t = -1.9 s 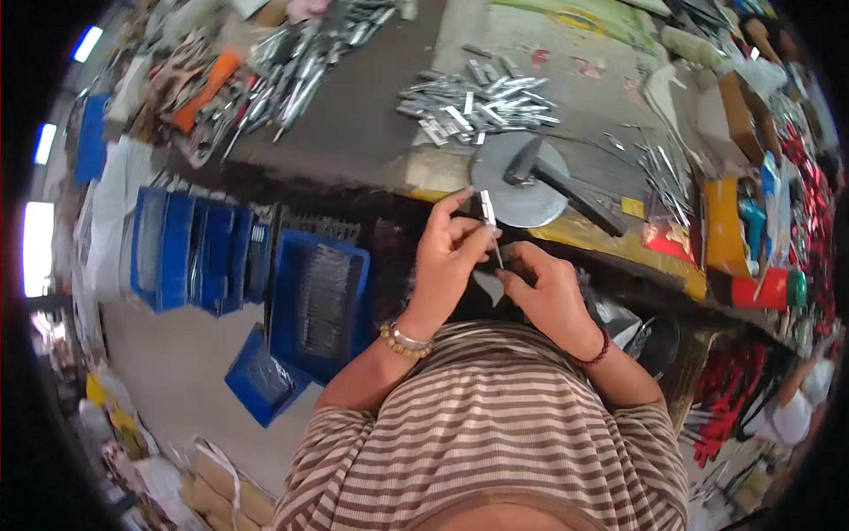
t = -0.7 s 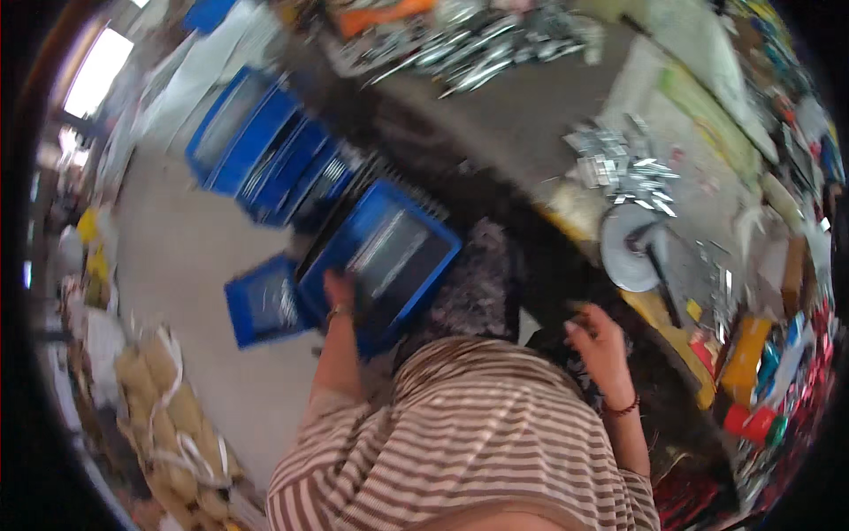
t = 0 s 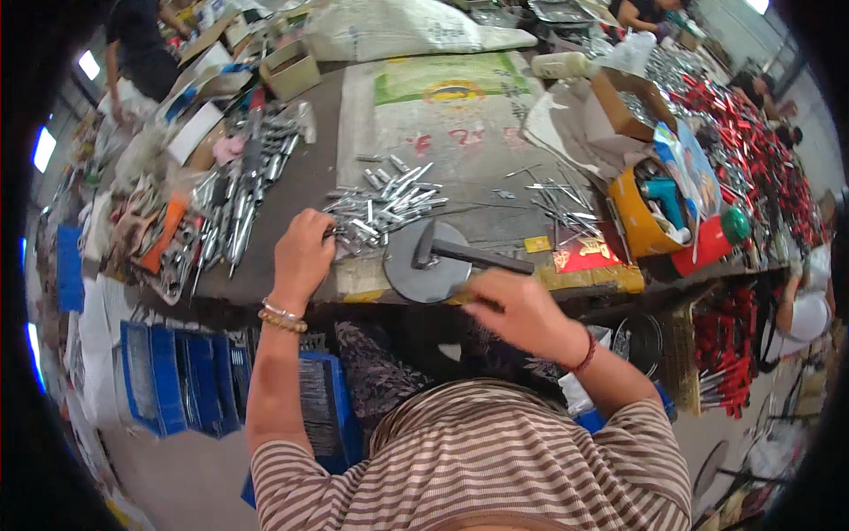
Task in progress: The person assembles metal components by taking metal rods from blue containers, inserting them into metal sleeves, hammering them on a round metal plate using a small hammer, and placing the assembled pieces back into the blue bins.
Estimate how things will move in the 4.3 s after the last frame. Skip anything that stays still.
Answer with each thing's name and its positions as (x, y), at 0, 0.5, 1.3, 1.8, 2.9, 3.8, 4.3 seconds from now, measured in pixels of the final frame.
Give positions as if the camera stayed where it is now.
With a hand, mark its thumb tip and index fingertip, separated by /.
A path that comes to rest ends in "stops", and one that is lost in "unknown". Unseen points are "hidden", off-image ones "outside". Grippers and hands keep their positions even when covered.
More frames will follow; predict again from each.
small hammer with dark handle: (467, 255) (467, 255) (467, 255) (467, 255) (467, 255) (463, 248) (466, 283)
shiny metal sleeve: (330, 232) (376, 259) (412, 287) stops
thin metal rod: hidden hidden (444, 281) (441, 280) (449, 280) (456, 276) (463, 273)
left hand: (329, 238)/(329, 225) (377, 263)/(375, 247) (408, 294)/(406, 283) (411, 293)/(411, 282) stops
right hand: (469, 311)/(466, 292) (526, 177)/(524, 171) (468, 283)/(464, 277) (460, 283)/(455, 276) (450, 262)/(455, 251) (483, 258)/(477, 240) (492, 300)/(471, 288)

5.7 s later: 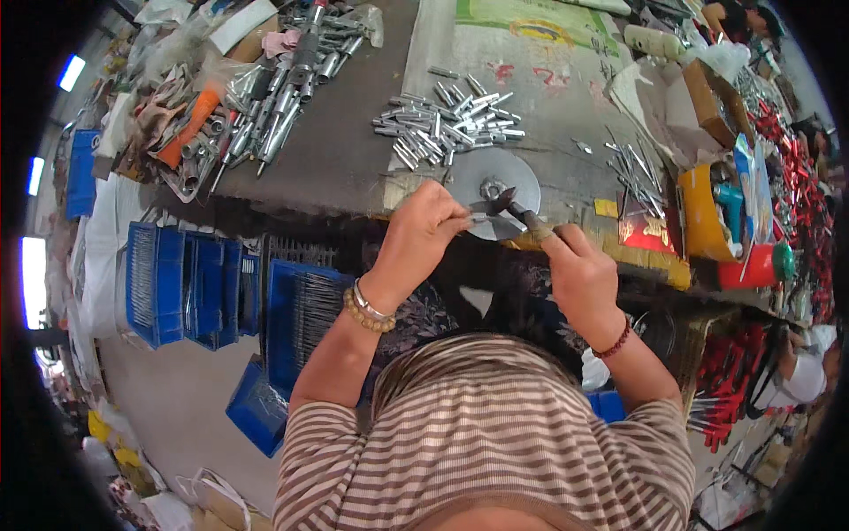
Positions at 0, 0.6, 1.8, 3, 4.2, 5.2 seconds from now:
small hammer with dark handle: (525, 218) (537, 199) (531, 193) stops
shiny metal sleeve: (471, 216) (485, 223) (323, 297) hidden hidden hidden
thin metal rod: (499, 218) (513, 230) (354, 319) hidden hidden hidden
left hand: (465, 224)/(461, 217) (476, 228)/(470, 219) (332, 302)/(319, 297) (413, 183)/(389, 134) (465, 221)/(459, 211) (462, 228)/(464, 215)
right hand: (553, 252)/(535, 227) (537, 244)/(545, 233) (459, 301)/(447, 279) (464, 312)/(457, 294) (616, 191)/(614, 180) (529, 234)/(525, 227)

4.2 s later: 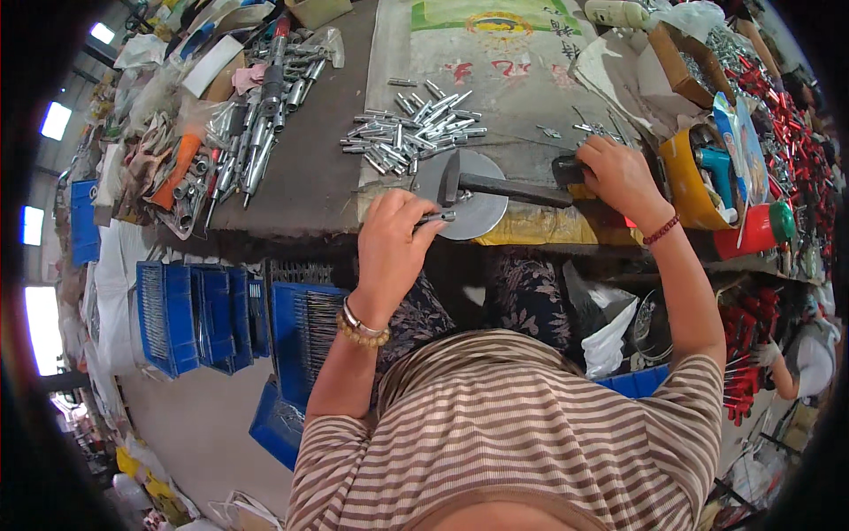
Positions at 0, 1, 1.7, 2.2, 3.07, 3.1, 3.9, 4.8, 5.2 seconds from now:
small hammer with dark handle: (504, 189) (504, 189) (504, 189) (504, 189) (504, 189) (504, 189) (500, 187) (483, 190) (501, 200)
thin metal rod: hidden (471, 222) (482, 219) (487, 219) hidden hidden (486, 217) (479, 221) (470, 253)
right hand: (592, 173)/(587, 161) (501, 228)/(496, 222) (553, 141)/(555, 135) (527, 145)/(528, 139) (464, 222)/(434, 193) (467, 223)/(434, 196) (518, 208)/(509, 184) (504, 207)/(492, 184) (487, 272)/(494, 255)

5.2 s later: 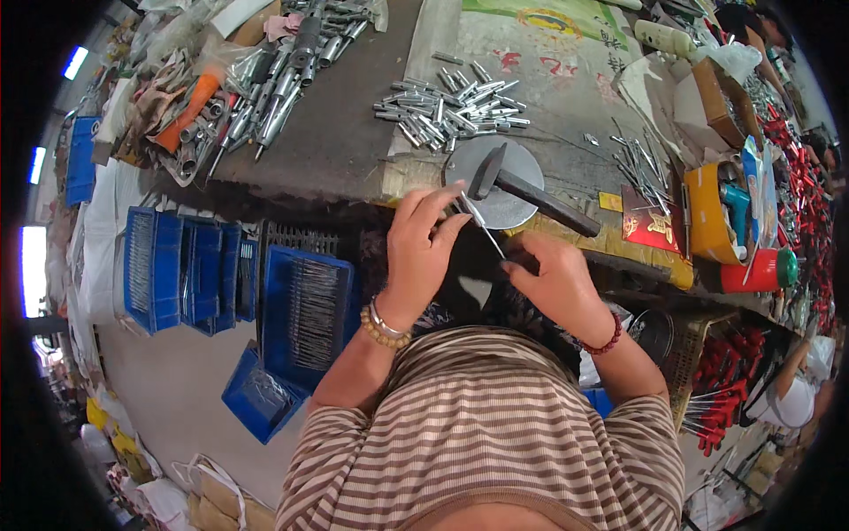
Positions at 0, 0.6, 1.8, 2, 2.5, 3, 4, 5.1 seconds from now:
shiny metal sleeve: (468, 206) (445, 215) hidden hidden hidden hidden hidden hidden
thin metal rod: (494, 243) (462, 262) hidden hidden hidden hidden hidden hidden
shiny metal sleeve: hidden hidden hidden hidden hidden (416, 178) (467, 205) (469, 210)
left hand: (461, 217)/(464, 189) (450, 235)/(427, 202) (291, 340)/(285, 340) (266, 260)/(264, 260) (423, 148)/(408, 112) (426, 196)/(401, 155) (462, 211)/(458, 201) (456, 214)/(459, 206)
right hand: (507, 265)/(516, 250) (482, 278)/(477, 253) (469, 291)/(461, 279) (464, 292)/(457, 276) (490, 298)/(487, 279) (626, 181)/(630, 180) (521, 223)/(523, 212) (586, 158)/(594, 153)

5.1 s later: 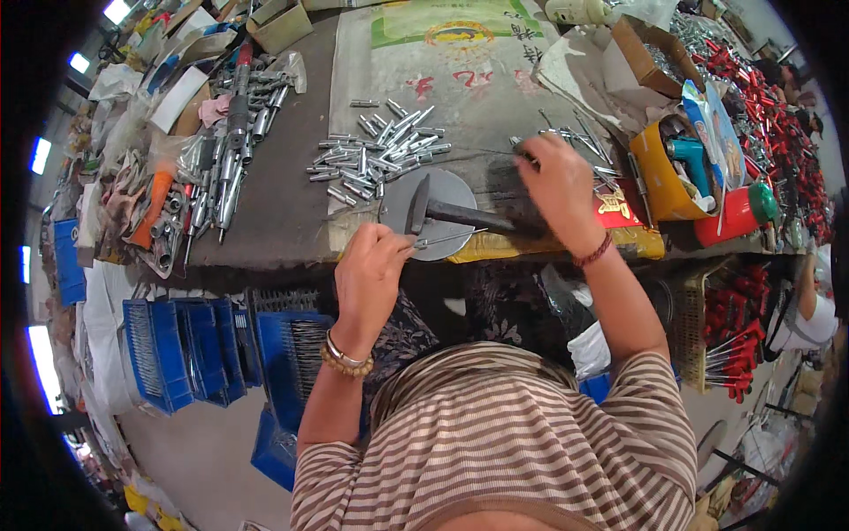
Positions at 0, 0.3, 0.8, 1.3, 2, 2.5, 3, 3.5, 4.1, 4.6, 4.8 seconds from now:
small hammer with dark handle: (470, 218) (470, 218) (470, 218) (470, 218) (452, 211) (479, 214) (483, 230) (462, 203) stops
shiny metal sleeve: (417, 244) (418, 242) (421, 242) (420, 239) (418, 239) (421, 238) (422, 238) (423, 240) (414, 246) (306, 323) (293, 387)
thin metal rod: (456, 236) (458, 235) (454, 235) (452, 234) (448, 234) (460, 232) (451, 233) (457, 233) (436, 280) (340, 341) hidden
left hand: (405, 251)/(406, 243) (406, 249)/(407, 241) (408, 248)/(410, 238) (411, 250)/(410, 242) (405, 247)/(407, 237) (409, 246)/(408, 235) (407, 248)/(408, 234) (412, 248)/(411, 237) (411, 260)/(391, 229) (314, 329)/(297, 322) (298, 387)/(291, 389)
right hand: (520, 161)/(527, 154) (527, 144)/(531, 136) (464, 205)/(455, 189) (444, 235)/(418, 203) (467, 216)/(467, 195) (498, 231)/(494, 207) (507, 257)/(482, 242) (486, 220)/(471, 206) (444, 302)/(447, 284) (444, 312)/(424, 287) (439, 315)/(424, 294)

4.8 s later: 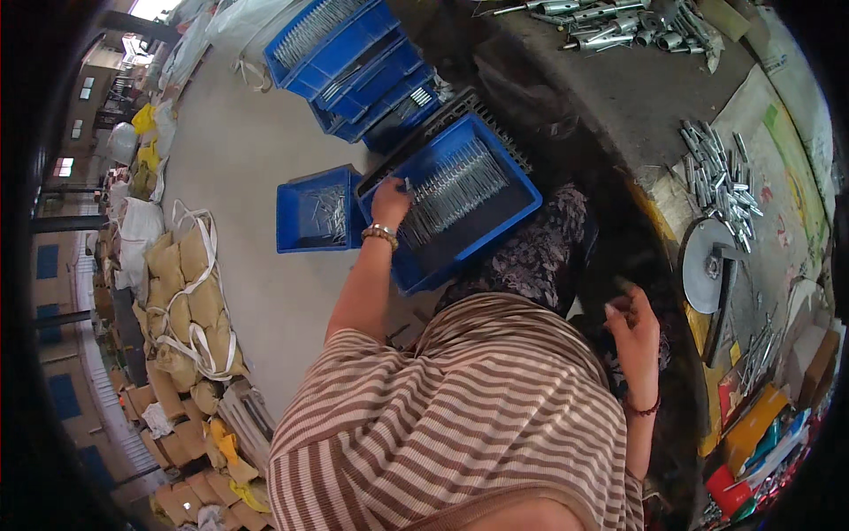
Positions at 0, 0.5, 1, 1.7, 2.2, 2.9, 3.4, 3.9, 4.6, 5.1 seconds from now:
shiny metal sleeve: hidden hidden hidden (671, 158) (685, 226) (683, 254) (677, 258) (676, 259) (675, 266) (684, 256)
left hand: (410, 192)/(401, 185) (405, 202)/(402, 201) (439, 123)/(434, 131) (669, 182)/(678, 146) (672, 230)/(703, 217) (675, 252)/(684, 243) (668, 258)/(675, 250) (668, 258)/(675, 251) (670, 264)/(674, 255) (671, 254)/(675, 255)
right hand: (609, 310)/(617, 284) (602, 315)/(606, 297) (590, 315)/(598, 296) (645, 341)/(657, 329) (738, 360)/(744, 360) (697, 311)/(704, 303) (694, 309)/(699, 298) (754, 318)/(759, 318) (743, 313)/(747, 315) (695, 277)/(705, 264)

